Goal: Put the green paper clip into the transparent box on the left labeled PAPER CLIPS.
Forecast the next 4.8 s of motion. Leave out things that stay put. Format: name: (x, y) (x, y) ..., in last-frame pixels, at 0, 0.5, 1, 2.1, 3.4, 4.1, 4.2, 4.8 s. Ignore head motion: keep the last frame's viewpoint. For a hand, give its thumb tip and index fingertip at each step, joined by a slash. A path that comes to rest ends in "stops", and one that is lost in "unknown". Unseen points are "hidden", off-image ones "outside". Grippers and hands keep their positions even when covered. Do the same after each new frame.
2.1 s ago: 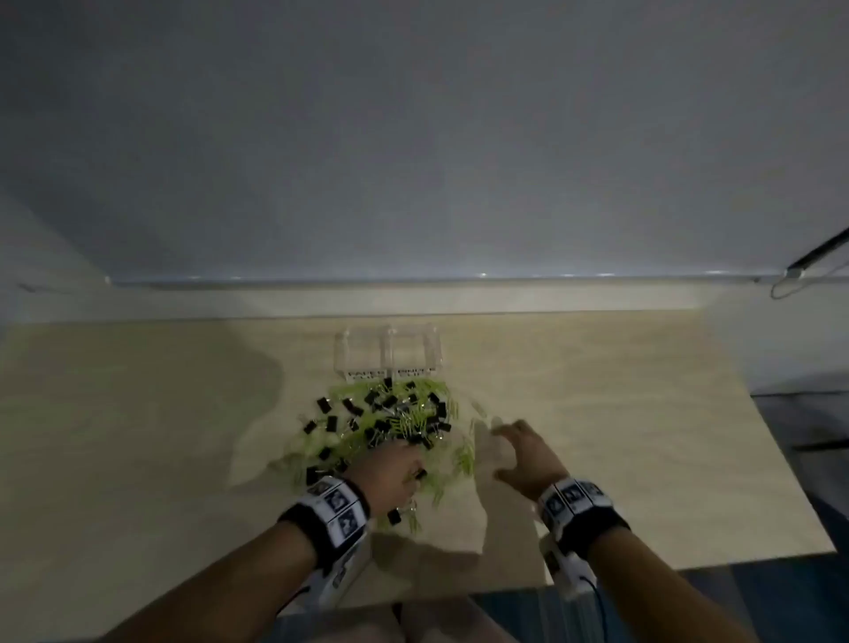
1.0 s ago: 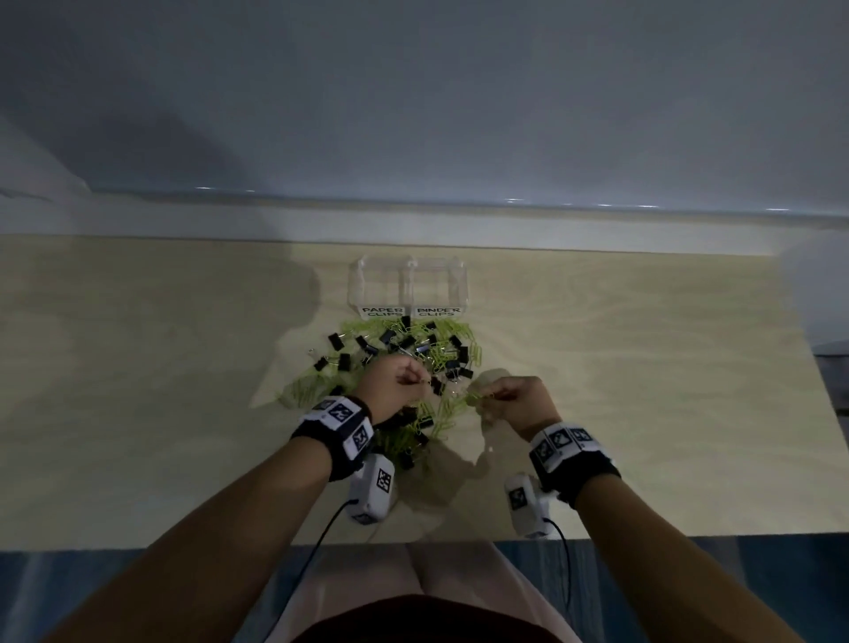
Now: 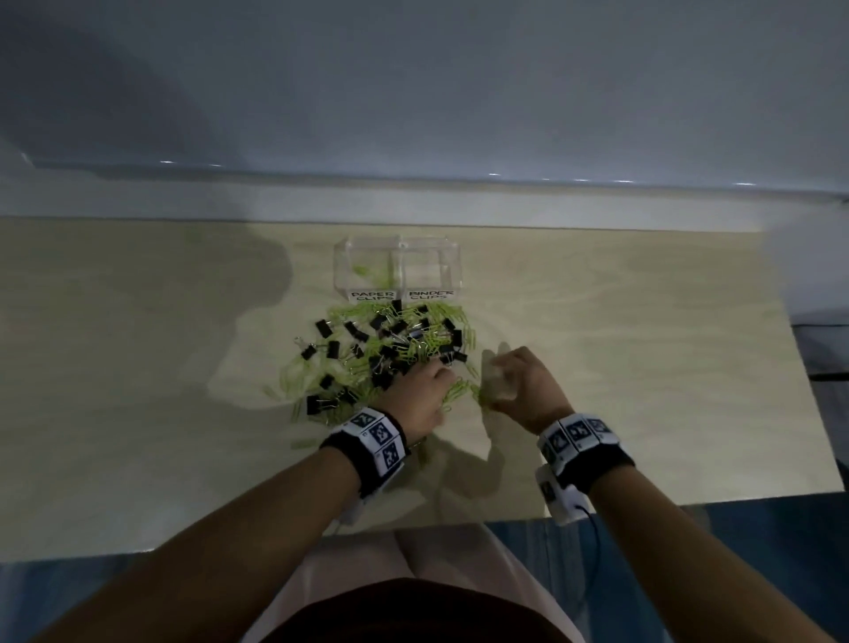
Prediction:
left hand: (442, 411)/(450, 380) (448, 390)/(450, 382) (415, 351)/(416, 348) (377, 385)/(384, 375) (394, 408)/(391, 382) (359, 290)/(371, 278) (356, 267)/(369, 255) (385, 380)/(390, 375)
right hand: (491, 407)/(494, 374) (469, 399)/(469, 395) (464, 371)/(457, 367) (415, 419)/(413, 400) (440, 394)/(447, 370) (448, 366)/(446, 358) (438, 332)/(438, 325) (434, 376)/(417, 382)

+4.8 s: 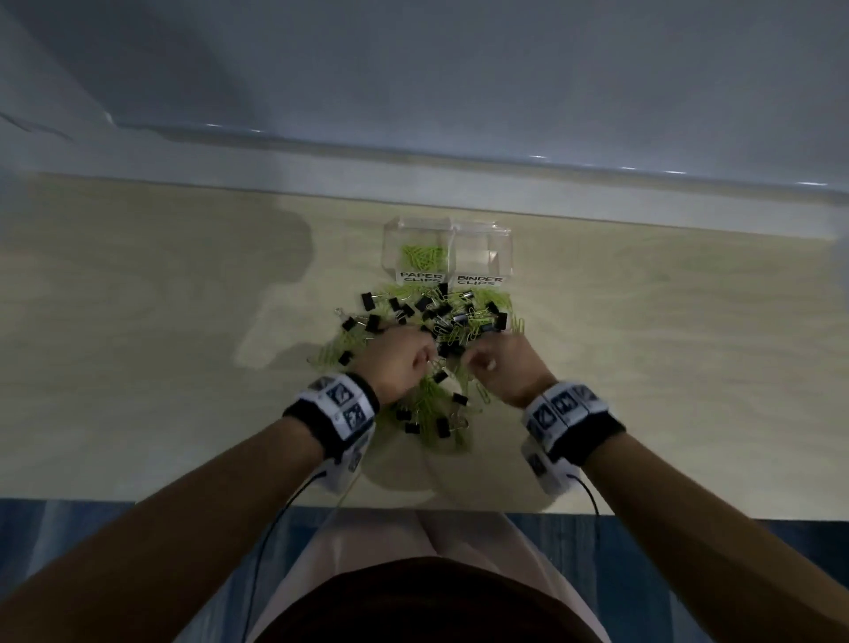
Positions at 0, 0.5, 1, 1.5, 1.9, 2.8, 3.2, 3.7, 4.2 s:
left hand: (430, 361)/(435, 356) (392, 403)/(393, 398) (423, 417)/(439, 384) (422, 383)/(430, 372) (427, 318)/(424, 316) (481, 324)/(484, 304) (458, 318)/(459, 313) (412, 251)/(410, 248) (412, 290)/(418, 291)
right hand: (478, 361)/(460, 365) (472, 401)/(470, 394) (479, 396)/(450, 364) (485, 388)/(463, 357) (464, 302)/(462, 306) (519, 333)/(495, 292) (513, 341)/(504, 338) (491, 323)/(493, 321) (445, 248)/(442, 245)

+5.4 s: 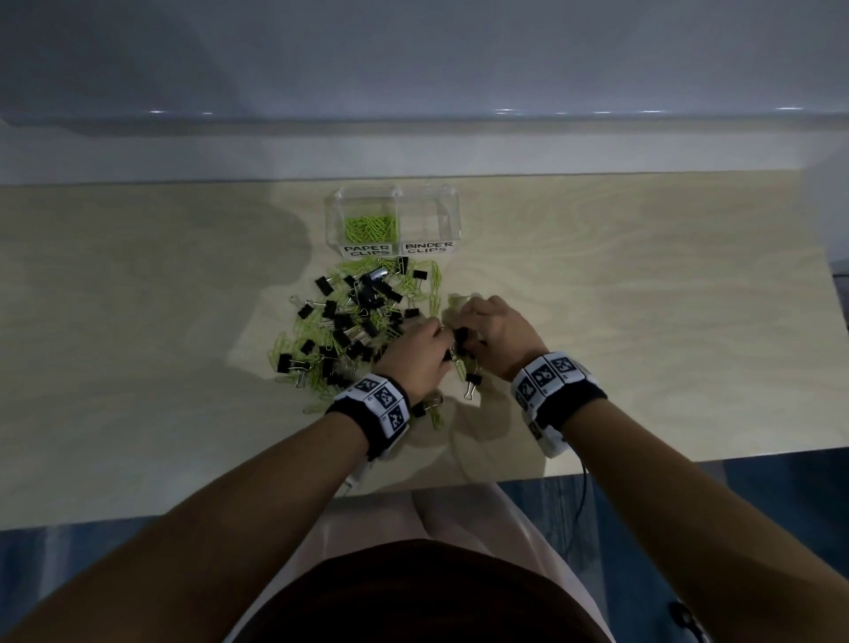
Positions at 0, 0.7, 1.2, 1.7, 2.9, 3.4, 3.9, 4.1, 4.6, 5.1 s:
black binder clip: hidden (508, 311) (506, 312) (506, 312) (499, 322) (487, 308) stops
black binder clip: hidden hidden hidden (530, 320) hidden (513, 300) stops
black binder clip: hidden (493, 348) (490, 350) (542, 313) stops
left hand: (452, 359)/(448, 339) (436, 334)/(438, 318) (433, 334)/(433, 330) (463, 346)/(462, 340) (434, 316)/(453, 284) (435, 378)/(446, 312) (438, 343)/(437, 328) (432, 342)/(430, 329) (415, 299)/(407, 299) (373, 219)/(368, 201)
right hand: (471, 345)/(451, 326) (518, 333)/(509, 328) (487, 357)/(477, 346) (535, 327)/(528, 316) (515, 334)/(502, 323) (508, 378)/(503, 352) (464, 359)/(454, 345) (458, 350)/(456, 332) (454, 307)/(455, 306) (397, 229)/(390, 218)

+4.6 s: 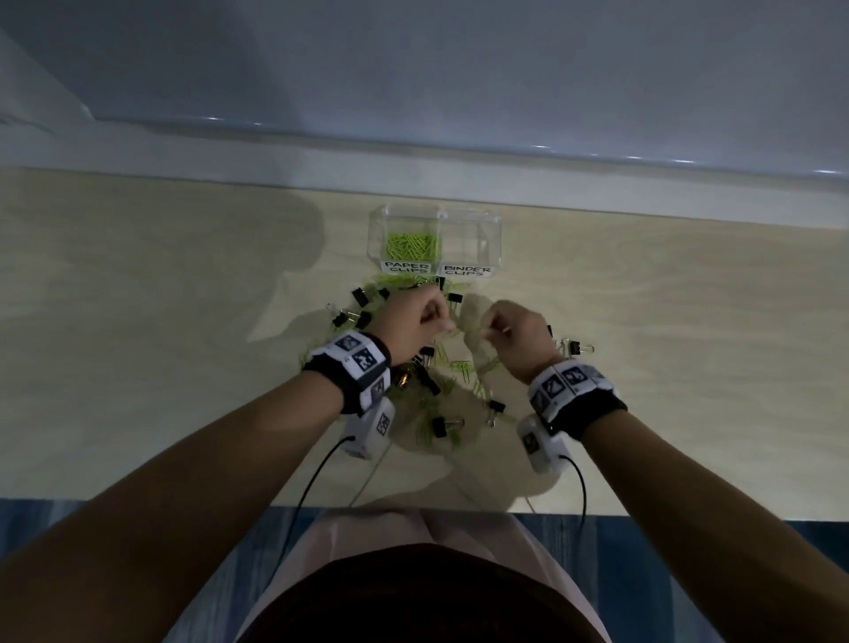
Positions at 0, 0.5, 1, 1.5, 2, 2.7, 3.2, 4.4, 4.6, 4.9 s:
black binder clip: (496, 407) (496, 407) (496, 407) (496, 407) (496, 407) (496, 407) (496, 407) (504, 413) (506, 414) (535, 389)
left hand: (452, 321)/(444, 320) (421, 240)/(417, 221) (457, 389)/(454, 350) (442, 363)/(453, 359) (436, 356)/(450, 353) (399, 248)/(402, 226) (419, 379)/(426, 363) (416, 363)/(432, 358) (416, 342)/(420, 335) (360, 343)/(361, 325)
right hand: (488, 333)/(490, 332) (443, 251)/(436, 239) (471, 398)/(474, 360) (480, 379)/(470, 367) (487, 364)/(485, 362) (435, 258)/(432, 246) (423, 388)/(424, 377) (503, 430)/(483, 408) (505, 414)/(494, 410) (538, 390)/(533, 376)

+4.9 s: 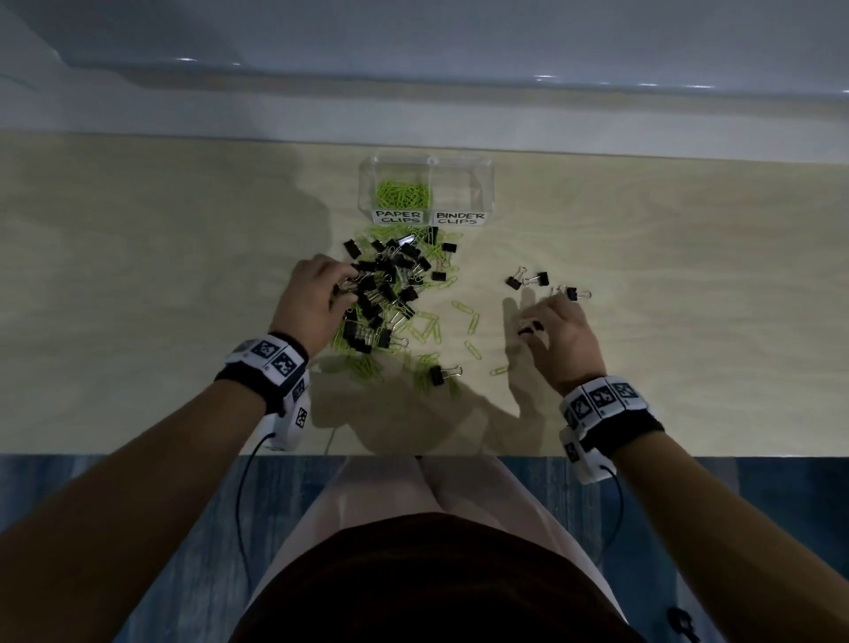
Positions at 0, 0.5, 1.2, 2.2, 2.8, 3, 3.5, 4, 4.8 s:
left hand: (354, 293)/(353, 275) (389, 344)/(389, 323) (339, 326)/(336, 301) (438, 386)/(404, 329) (396, 348)/(411, 332) (402, 332)/(411, 329) (381, 166)/(387, 158) (415, 363)/(406, 333) (401, 331)/(406, 325)
right hand: (534, 336)/(529, 322) (430, 386)/(432, 361) (502, 319)/(506, 310) (446, 361)/(461, 297) (448, 334)/(445, 333) (459, 321)/(453, 317) (408, 172)/(405, 163) (466, 347)/(443, 325) (448, 330)/(448, 329)

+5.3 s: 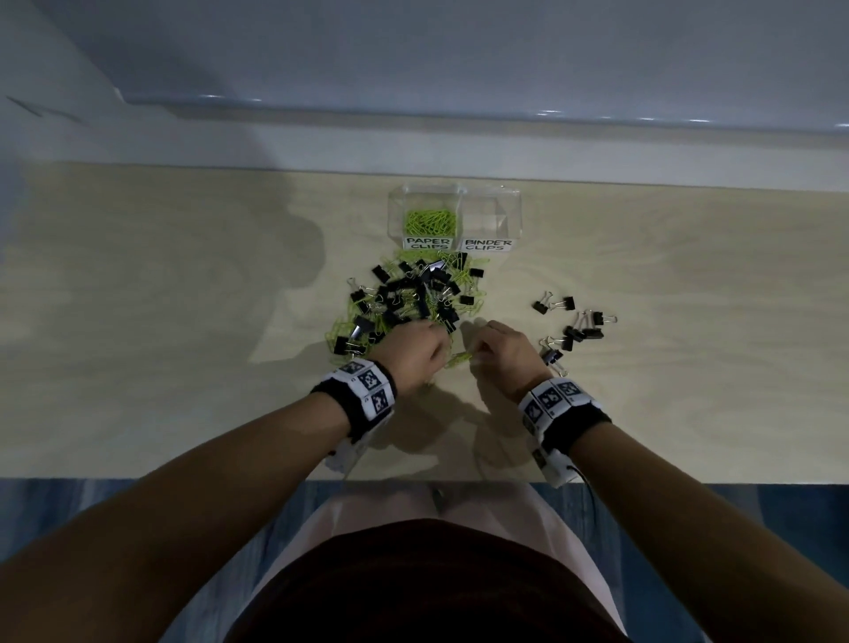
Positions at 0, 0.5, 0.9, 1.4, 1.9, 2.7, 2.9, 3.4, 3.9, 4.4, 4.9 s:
black binder clip: (476, 273) (476, 273) (476, 273) (476, 273) (476, 273) (521, 280) (544, 277) stops
green paper clip: (459, 358) (441, 194) hidden hidden hidden hidden hidden hidden hidden hidden hidden
left hand: (444, 348)/(442, 349) (427, 200)/(428, 192) (437, 311)/(459, 306) (414, 316)/(420, 307) (458, 324)/(455, 308) (452, 317)/(448, 298) (454, 314)/(455, 296) (446, 351)/(445, 342) (433, 348)/(427, 340) (419, 382)/(405, 343) (439, 346)/(435, 318)
right hand: (483, 361)/(476, 359) (459, 199)/(452, 197) (473, 306)/(461, 299) (489, 310)/(481, 306) (552, 318)/(539, 313) (519, 285)/(515, 282) (535, 307)/(534, 296) (473, 364)/(466, 367) (479, 319)/(471, 314) (433, 374)/(429, 317) (475, 352)/(475, 318)

